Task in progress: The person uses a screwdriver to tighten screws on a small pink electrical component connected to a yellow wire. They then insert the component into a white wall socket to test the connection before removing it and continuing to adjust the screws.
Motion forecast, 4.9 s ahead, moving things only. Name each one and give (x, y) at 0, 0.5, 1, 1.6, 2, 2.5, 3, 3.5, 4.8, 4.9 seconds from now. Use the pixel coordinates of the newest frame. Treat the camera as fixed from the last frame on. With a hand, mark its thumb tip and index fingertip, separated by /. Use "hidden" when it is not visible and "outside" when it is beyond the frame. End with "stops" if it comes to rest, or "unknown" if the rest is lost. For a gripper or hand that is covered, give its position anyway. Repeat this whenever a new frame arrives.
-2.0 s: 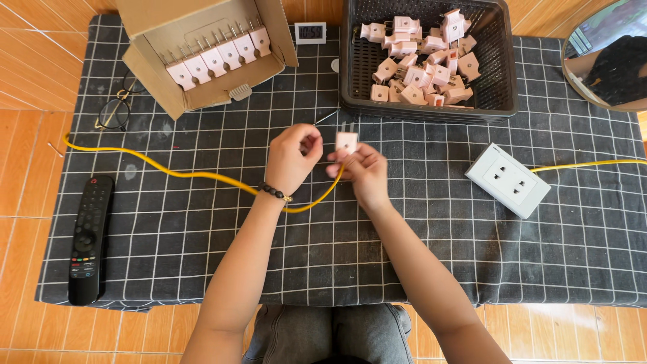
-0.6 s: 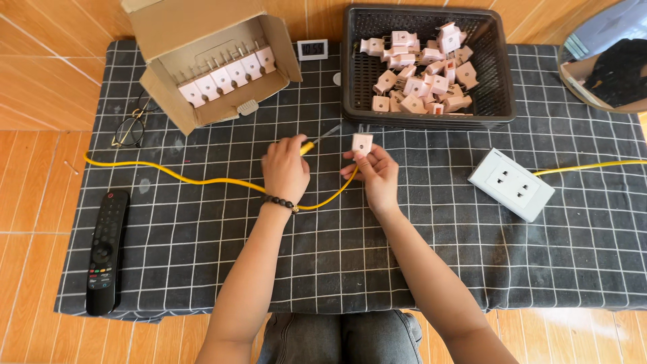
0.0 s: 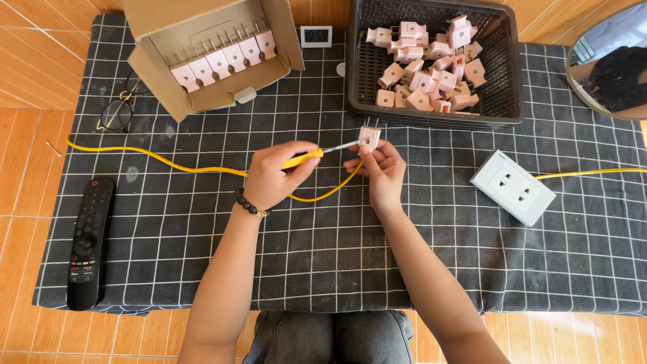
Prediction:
left hand: (317, 159)/(319, 147) (317, 163)/(319, 153) (314, 157)/(313, 158) (321, 158)/(310, 138) (322, 160)/(318, 140) (313, 153)/(314, 133) (316, 162)/(331, 152) (322, 164)/(327, 139) (311, 155)/(314, 140) (315, 161)/(327, 144)
right hand: (364, 147)/(363, 142) (362, 149)/(363, 144) (355, 155)/(359, 150) (356, 155)/(361, 149) (360, 150)/(364, 144) (359, 151)/(366, 143) (360, 151)/(367, 143) (360, 152)/(368, 143) (368, 151)/(380, 139) (370, 151)/(384, 138)

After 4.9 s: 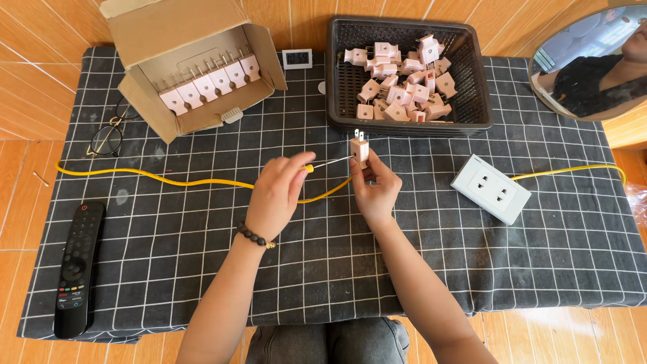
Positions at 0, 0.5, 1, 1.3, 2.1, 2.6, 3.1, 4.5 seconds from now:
pink plug with yellow cord: (360, 150) (367, 151) (372, 150) (362, 154) (367, 159) (361, 165) (350, 169) (341, 173)
yellow-handled screwdriver: (312, 168) (319, 177) (322, 178) (327, 183) (325, 199) (332, 184) (269, 153) (276, 115)
left hand: (302, 172)/(313, 155) (309, 168)/(321, 190) (326, 185)/(327, 177) (320, 186)/(335, 188) (326, 192)/(350, 195) (319, 195)/(332, 179) (281, 168)/(268, 144) (343, 186)/(336, 173)
right hand: (355, 160)/(367, 148) (363, 162)/(375, 150) (368, 158)/(379, 144) (362, 165)/(369, 148) (366, 170)/(375, 153) (362, 176)/(366, 158) (347, 182)/(361, 150) (385, 190)/(396, 170)

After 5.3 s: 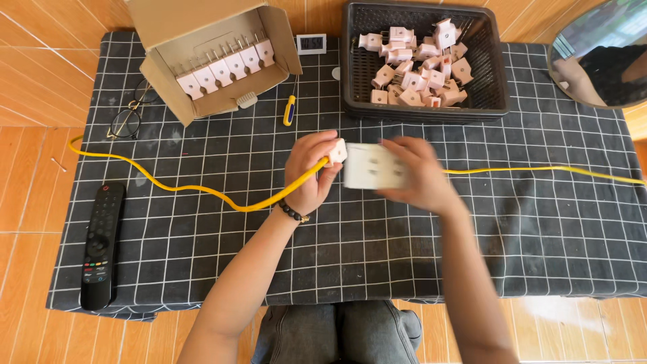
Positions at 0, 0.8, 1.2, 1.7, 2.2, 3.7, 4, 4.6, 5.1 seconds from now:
white double socket box: (380, 167) (350, 154) (350, 154) (349, 154) (350, 156) stops
left hand: (341, 164)/(337, 144) (347, 162)/(348, 148) (341, 176)/(349, 134) (341, 182)/(335, 123) (342, 183)/(335, 124) (323, 151)/(328, 132) (324, 152)/(330, 134) (322, 154)/(321, 116) (322, 155)/(319, 113)
right hand: (381, 196)/(384, 144) (345, 182)/(348, 134) (344, 180)/(349, 136) (355, 152)/(353, 131) (375, 134)/(365, 129) (366, 136)/(358, 134) (364, 138)/(357, 133) (362, 140)/(360, 124) (362, 140)/(359, 123)

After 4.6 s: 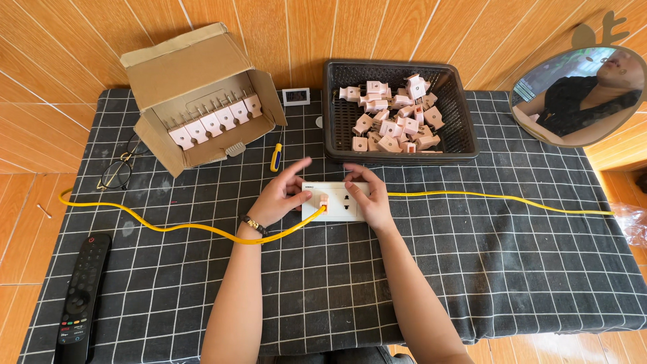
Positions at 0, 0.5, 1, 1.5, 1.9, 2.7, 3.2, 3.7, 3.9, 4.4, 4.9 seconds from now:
left hand: (310, 196)/(309, 161) (310, 197)/(306, 158) (309, 196)/(303, 156) (310, 193)/(310, 160) (309, 196)/(304, 157) (309, 196)/(308, 160) (309, 196)/(307, 159) (308, 196)/(302, 155) (311, 194)/(318, 178) stops
right hand: (348, 182)/(345, 167) (348, 182)/(344, 166) (347, 183)/(345, 166) (347, 182)/(342, 171) (347, 182)/(344, 167) (347, 183)/(344, 167) (347, 183)/(343, 167) (347, 183)/(343, 167) (346, 183)/(339, 180) stops

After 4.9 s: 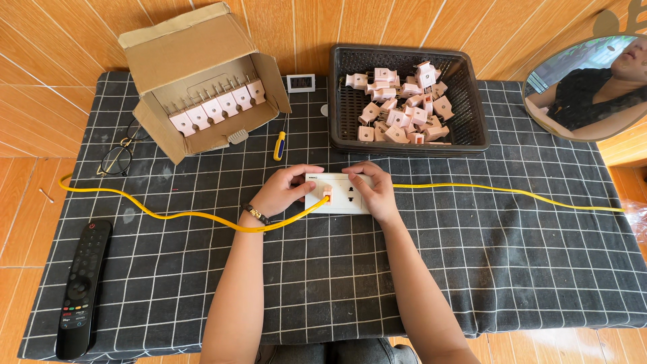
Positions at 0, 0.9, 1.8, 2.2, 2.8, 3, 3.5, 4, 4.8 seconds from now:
pink plug with yellow cord: (327, 193) (327, 193) (356, 194) stops
left hand: (316, 184)/(323, 168) (320, 198)/(331, 165) (362, 204)/(360, 189) (347, 211)/(347, 171) (315, 171)/(314, 149) (314, 171)/(318, 150) (323, 175)/(328, 169) (320, 175)/(319, 153) (324, 173)/(329, 167)
right hand: (351, 173)/(345, 171) (353, 171)/(346, 167) (366, 163)/(349, 163) (370, 163)/(351, 165) (366, 164)/(351, 162) (364, 165)/(350, 162) (363, 165)/(347, 170) (364, 166)/(351, 155) (368, 164)/(346, 168)

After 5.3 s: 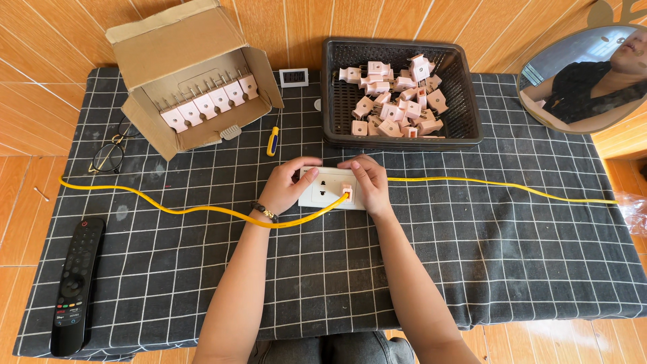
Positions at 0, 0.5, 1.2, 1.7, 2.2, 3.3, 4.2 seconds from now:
left hand: (316, 170)/(323, 161) (318, 171)/(320, 153) (316, 167)/(311, 134) (315, 166)/(307, 131) (317, 170)/(324, 159) stops
right hand: (356, 161)/(339, 165) (353, 160)/(339, 161) (357, 160)/(345, 149) (356, 161)/(344, 152) (356, 159)/(340, 161) stops

